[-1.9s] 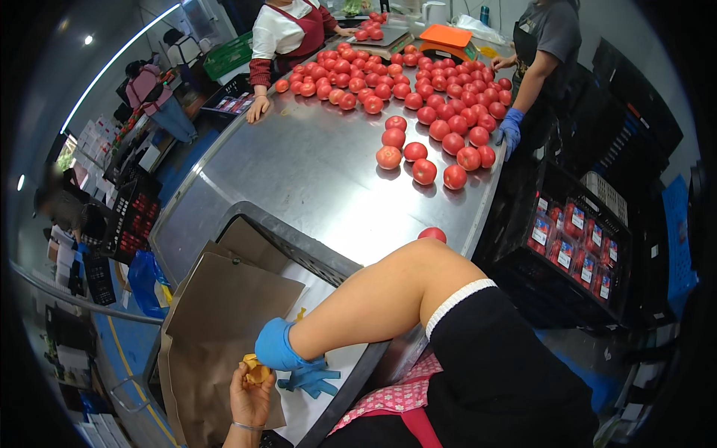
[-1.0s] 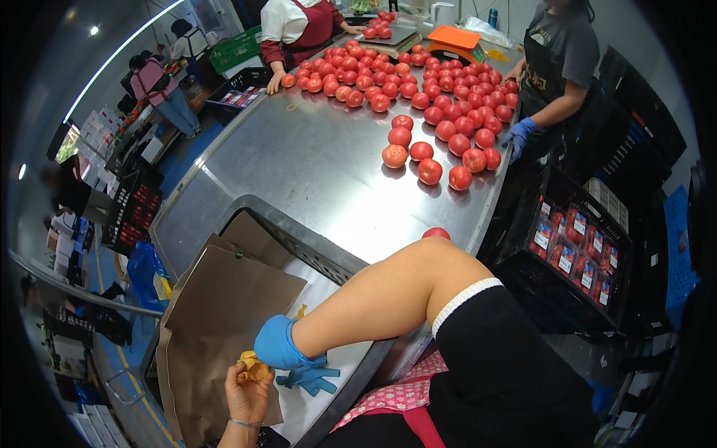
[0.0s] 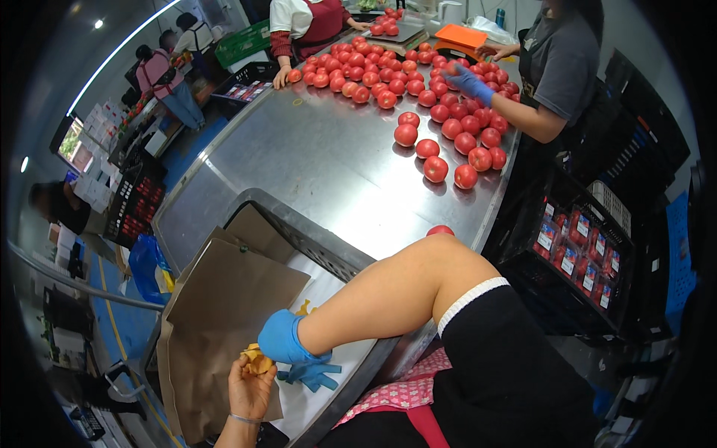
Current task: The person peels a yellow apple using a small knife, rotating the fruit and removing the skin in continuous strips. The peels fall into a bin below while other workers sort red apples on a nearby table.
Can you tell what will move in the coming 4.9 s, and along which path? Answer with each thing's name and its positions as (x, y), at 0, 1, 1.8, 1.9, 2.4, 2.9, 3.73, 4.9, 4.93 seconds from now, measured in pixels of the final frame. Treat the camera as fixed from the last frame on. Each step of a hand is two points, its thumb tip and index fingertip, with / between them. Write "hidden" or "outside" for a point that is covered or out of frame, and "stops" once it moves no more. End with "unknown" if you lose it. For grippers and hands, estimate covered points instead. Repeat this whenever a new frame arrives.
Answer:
yellow fruit: (257, 360) (260, 361) (276, 364) (279, 365) (278, 360) (282, 360) (290, 360) (259, 354) (259, 353)
small knife with wooden handle: (254, 353) (256, 353) (232, 330) (228, 326) outside (172, 420) (280, 281) (278, 317) (278, 320)
left hand: (241, 355)/(254, 349) (241, 355)/(253, 351) (261, 359)/(276, 355) (263, 362)/(278, 357) (264, 361)/(277, 354) (265, 360)/(276, 349) (278, 345)/(291, 347) (244, 350)/(258, 342) (244, 351)/(258, 343)
right hand: (286, 353)/(284, 346) (287, 355)/(285, 348) (284, 328)/(282, 324) (278, 339)/(272, 332) outside (229, 422)/(199, 396) (304, 283)/(301, 269) (289, 326)/(306, 307) (290, 329)/(307, 311)

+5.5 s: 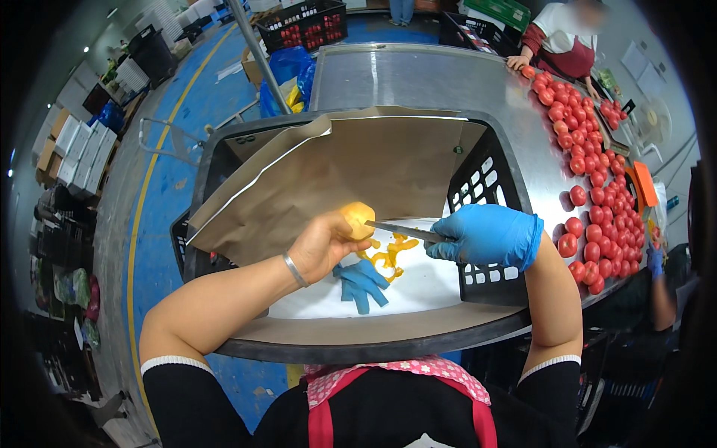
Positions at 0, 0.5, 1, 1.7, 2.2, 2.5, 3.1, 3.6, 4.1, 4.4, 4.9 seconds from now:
yellow fruit: (356, 221) (351, 216) (350, 215) (347, 218) (349, 216) (345, 216) (364, 222) (385, 236) (380, 234) (374, 255) (373, 278)
small knife with wooden handle: (414, 233) (397, 236) (394, 237) (386, 244) (391, 236) (396, 224) (445, 236) (477, 375) (478, 337) (413, 185) hidden
left hand: (350, 221)/(364, 215) (343, 219)/(359, 211) (333, 202)/(352, 204) (333, 212)/(345, 206) (331, 197)/(352, 201) (321, 186)/(351, 199) (339, 190)/(375, 207) (361, 205)/(390, 221) (361, 207)/(386, 220) (366, 228)/(386, 243) (373, 254)/(385, 268)
right hand: (433, 252)/(443, 247) (426, 255)/(433, 249) (428, 259)/(430, 253) (422, 268)/(423, 263) (421, 251)/(424, 248) (422, 236)/(426, 233) (452, 252)/(436, 258) (487, 339)/(438, 349) (482, 292)/(433, 287) (437, 213)/(440, 212) (391, 256)/(385, 249)

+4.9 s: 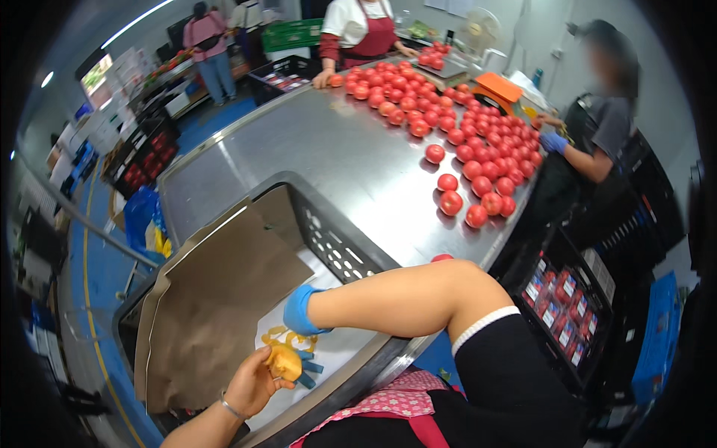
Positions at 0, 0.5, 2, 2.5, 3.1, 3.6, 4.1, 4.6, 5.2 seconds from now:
yellow fruit: (283, 363) (292, 378) (293, 376) (253, 329) (258, 339) (262, 341) (261, 309) (303, 308) (306, 356)
left hand: (269, 346)/(289, 349) (280, 361)/(296, 367) (280, 359)/(296, 365) (224, 316)/(256, 318) (233, 322)/(260, 323) (239, 323)/(263, 324) (239, 290)/(267, 292) (281, 291)/(300, 297) (295, 333)/(315, 340)
right hand: (300, 330)/(293, 327) (301, 339)/(295, 334) (294, 343)/(291, 337) (311, 319)/(303, 314) (306, 329)/(305, 324) (306, 330)/(307, 325) (302, 312)/(294, 311) (307, 314)/(299, 308) (308, 317)/(292, 307)

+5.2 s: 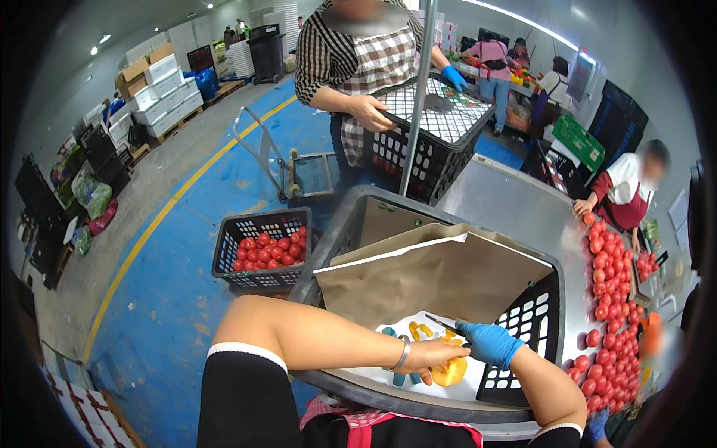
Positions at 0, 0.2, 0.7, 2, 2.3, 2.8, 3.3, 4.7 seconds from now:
yellow fruit: (449, 368) (440, 372) (437, 375) (416, 374) (407, 384) (417, 341) (437, 352) (424, 319)
small knife with wooden handle: (447, 326) (440, 323) (439, 326) (436, 324) (433, 347) (441, 333) (445, 337) (449, 310)
left hand: (473, 350)/(462, 365) (462, 367)/(452, 365) (456, 376)/(449, 368) (433, 359)/(427, 371) (422, 368)/(416, 378) (432, 324)/(426, 329) (455, 340)/(446, 340) (423, 309)/(432, 315)
right hand: (462, 346)/(459, 329) (458, 343)/(453, 324) (457, 342)/(452, 324) (450, 343)/(445, 325) (443, 364)/(441, 348) (453, 355)/(455, 336) (457, 363)/(457, 341) (457, 330)/(450, 337)

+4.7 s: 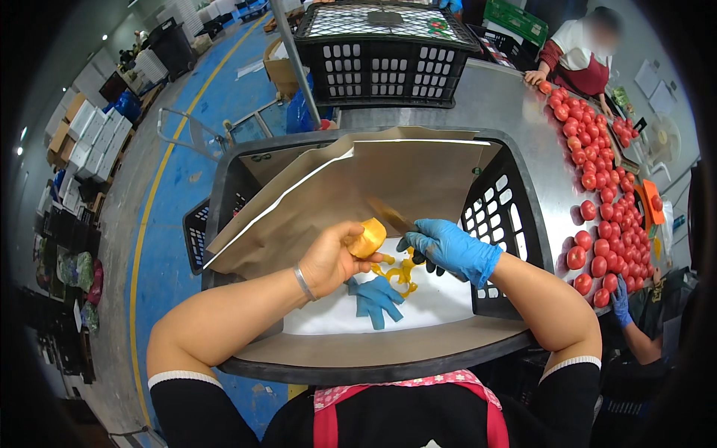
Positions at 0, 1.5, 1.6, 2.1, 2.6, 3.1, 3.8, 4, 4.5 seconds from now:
yellow fruit: (366, 237) (367, 237) (369, 237) (371, 240) (371, 243) (371, 252) (372, 244) (371, 245) (367, 248)
small knife with wooden handle: (394, 218) (377, 224) (364, 224) (362, 246) (359, 250) (372, 227) (353, 255) (358, 246) (396, 227)
left hand: (359, 226)/(376, 229) (355, 229)/(373, 226) (353, 228)/(372, 225) (350, 230)/(375, 229) (352, 231)/(380, 234) (355, 255)/(383, 236) (355, 235)/(373, 229) (356, 240)/(371, 229) (352, 251)/(374, 230)
right hand: (410, 238)/(408, 248) (405, 252)/(396, 216) (404, 254)/(392, 214) (390, 272)/(400, 252) (382, 278)/(397, 257) (398, 257)/(402, 241) (388, 279)/(394, 256) (391, 272)/(398, 255) (410, 257)/(413, 249)

